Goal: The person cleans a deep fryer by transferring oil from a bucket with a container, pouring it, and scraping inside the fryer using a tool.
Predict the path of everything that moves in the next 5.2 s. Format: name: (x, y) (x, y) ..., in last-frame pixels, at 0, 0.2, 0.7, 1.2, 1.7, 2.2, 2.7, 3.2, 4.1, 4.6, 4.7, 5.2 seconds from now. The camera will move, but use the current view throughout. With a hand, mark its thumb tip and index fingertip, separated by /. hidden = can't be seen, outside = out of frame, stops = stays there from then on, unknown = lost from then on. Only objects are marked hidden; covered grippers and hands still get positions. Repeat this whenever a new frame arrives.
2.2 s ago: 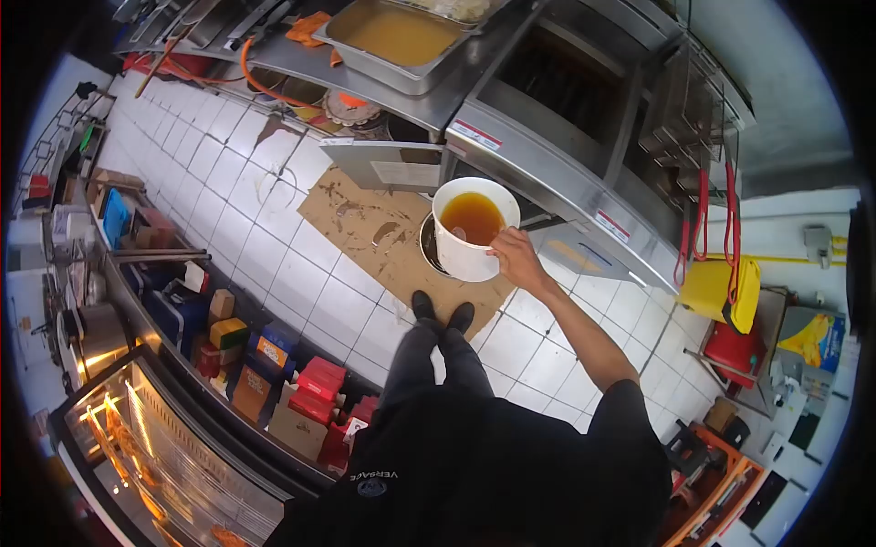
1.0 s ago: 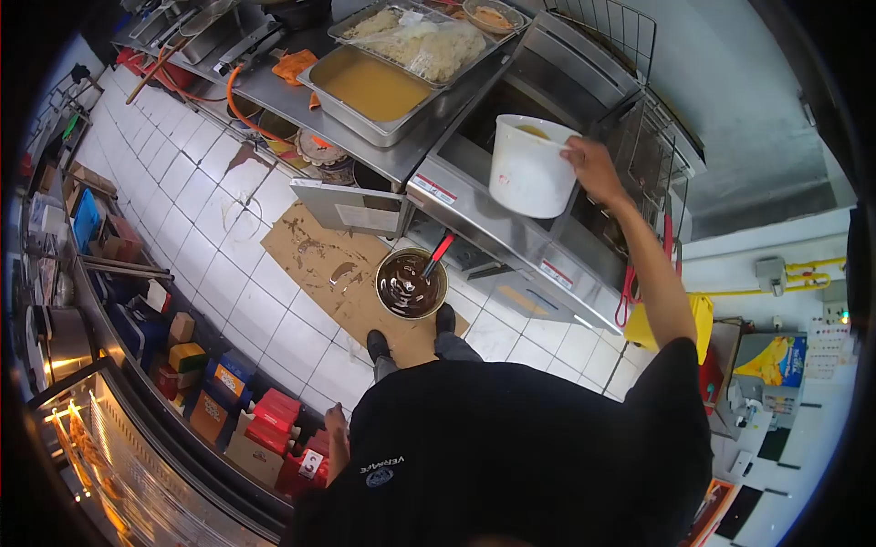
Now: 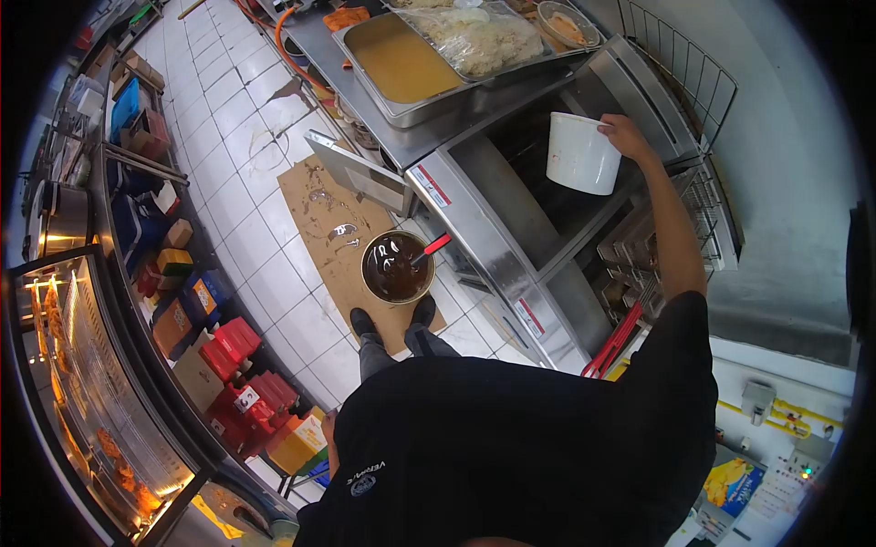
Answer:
white plastic container: (583, 153) (588, 158) (588, 144) (590, 144) (592, 165) (568, 166) (581, 173) (610, 173) (634, 136) (579, 130) (552, 135) (372, 236)
left hand: (334, 408)/(336, 418) (333, 409)/(336, 420) (346, 429)/(349, 438) (350, 434)/(353, 444) (346, 430)/(348, 441) (346, 439)/(347, 448) (340, 428)/(339, 433) (331, 422)/(334, 431) (327, 422)/(327, 431) (319, 417)/(320, 426) (315, 415)/(316, 423) (300, 423)/(302, 431)
right hand: (600, 128)/(604, 128) (611, 136)/(616, 136) (602, 113)/(606, 116) (610, 116)/(617, 121) (614, 138)/(620, 140) (569, 142)/(571, 138) (611, 147)/(618, 151) (654, 155)/(650, 160) (677, 158)/(673, 155) (622, 102)/(626, 97) (594, 96)/(599, 92) (384, 211)/(392, 208)

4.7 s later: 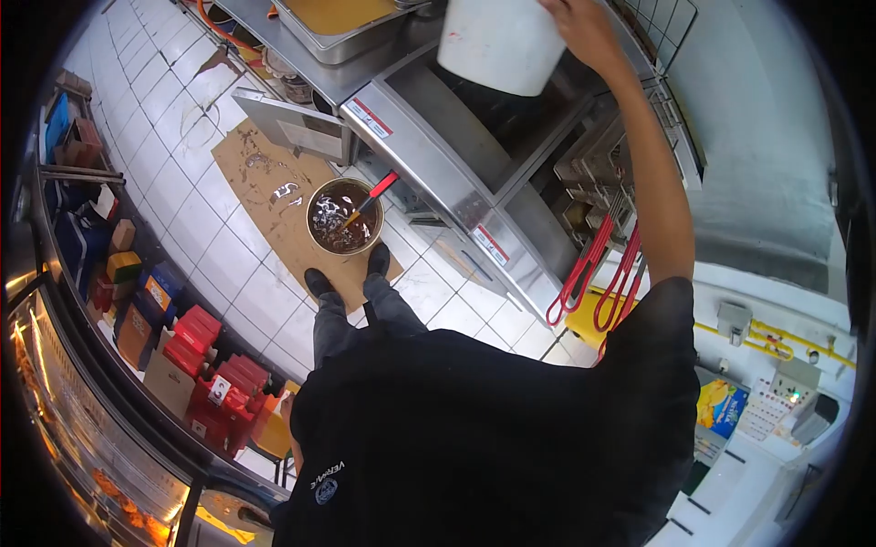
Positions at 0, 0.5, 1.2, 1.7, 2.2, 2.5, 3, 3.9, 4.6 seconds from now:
white plastic container: (501, 41) (308, 172) (344, 221) (334, 223) (330, 219) (322, 220) (324, 213) (358, 226) (360, 228)
left hand: (287, 390)/(290, 398) (275, 402)/(278, 410) (262, 390)/(270, 398) (250, 379)/(257, 384) (250, 372)/(256, 377) (241, 374)/(248, 383) (240, 371)/(245, 377) stops
right hand: outside (319, 142)/(327, 138) (370, 220)/(378, 219) (362, 217)/(370, 217) (358, 214)/(366, 213) (350, 212)/(359, 213) (349, 208)/(359, 209) (387, 221)/(397, 222) (388, 223)/(397, 223)

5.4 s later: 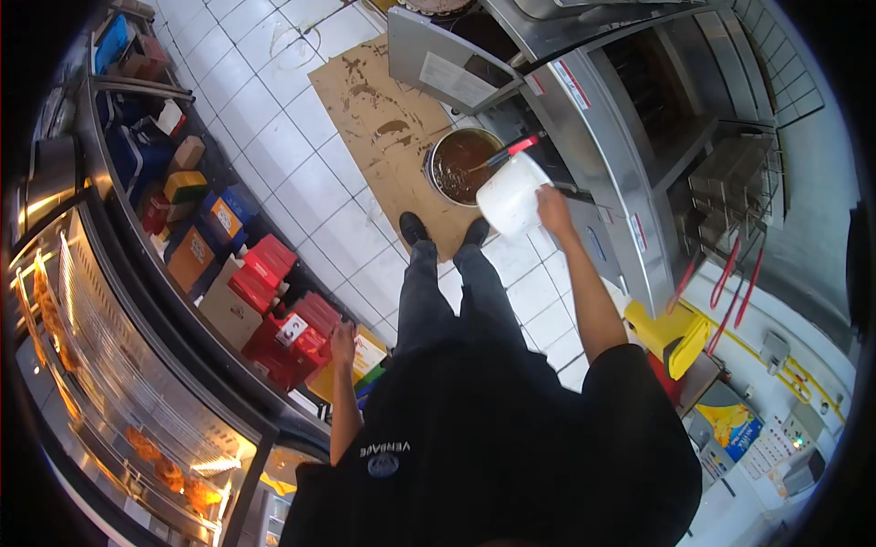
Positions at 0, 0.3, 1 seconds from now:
white plastic container: (515, 196) (472, 183) (464, 163)
left hand: (347, 322)/(351, 328) (364, 305)/(364, 310) (434, 167)/(424, 160)
right hand: (537, 194)/(537, 191) (478, 189)/(481, 188) (458, 192)/(459, 187)

